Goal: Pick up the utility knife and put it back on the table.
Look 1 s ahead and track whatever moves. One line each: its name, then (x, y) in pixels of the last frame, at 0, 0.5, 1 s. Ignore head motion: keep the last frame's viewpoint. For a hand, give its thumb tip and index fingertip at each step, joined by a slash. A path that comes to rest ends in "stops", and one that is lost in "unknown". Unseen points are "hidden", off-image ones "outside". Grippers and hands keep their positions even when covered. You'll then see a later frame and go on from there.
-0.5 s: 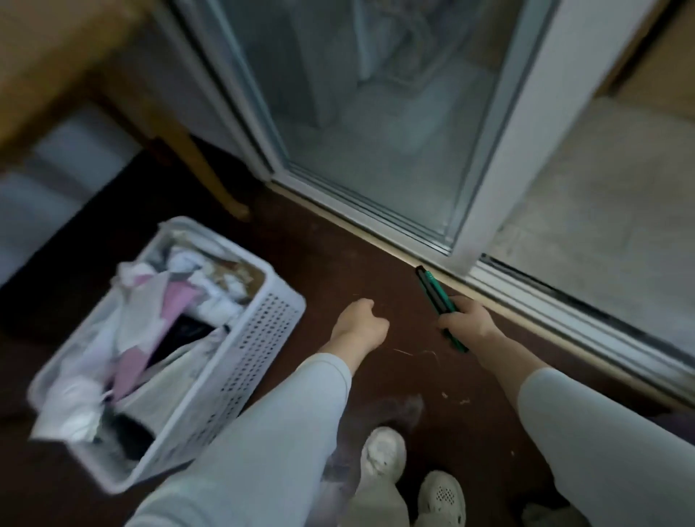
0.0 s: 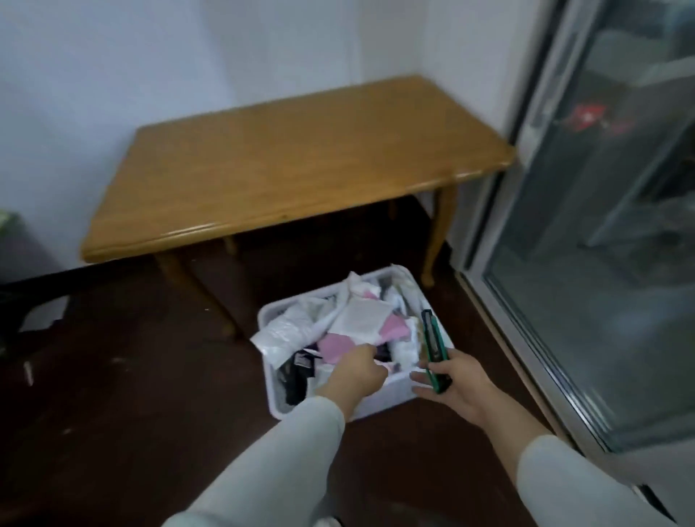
green utility knife: (435, 349) (256, 228) (226, 195)
left hand: (377, 368)/(376, 362) (182, 274)/(181, 259) (181, 222)/(180, 224)
right hand: (430, 373)/(424, 359) (257, 243)/(266, 225) (228, 201)/(237, 190)

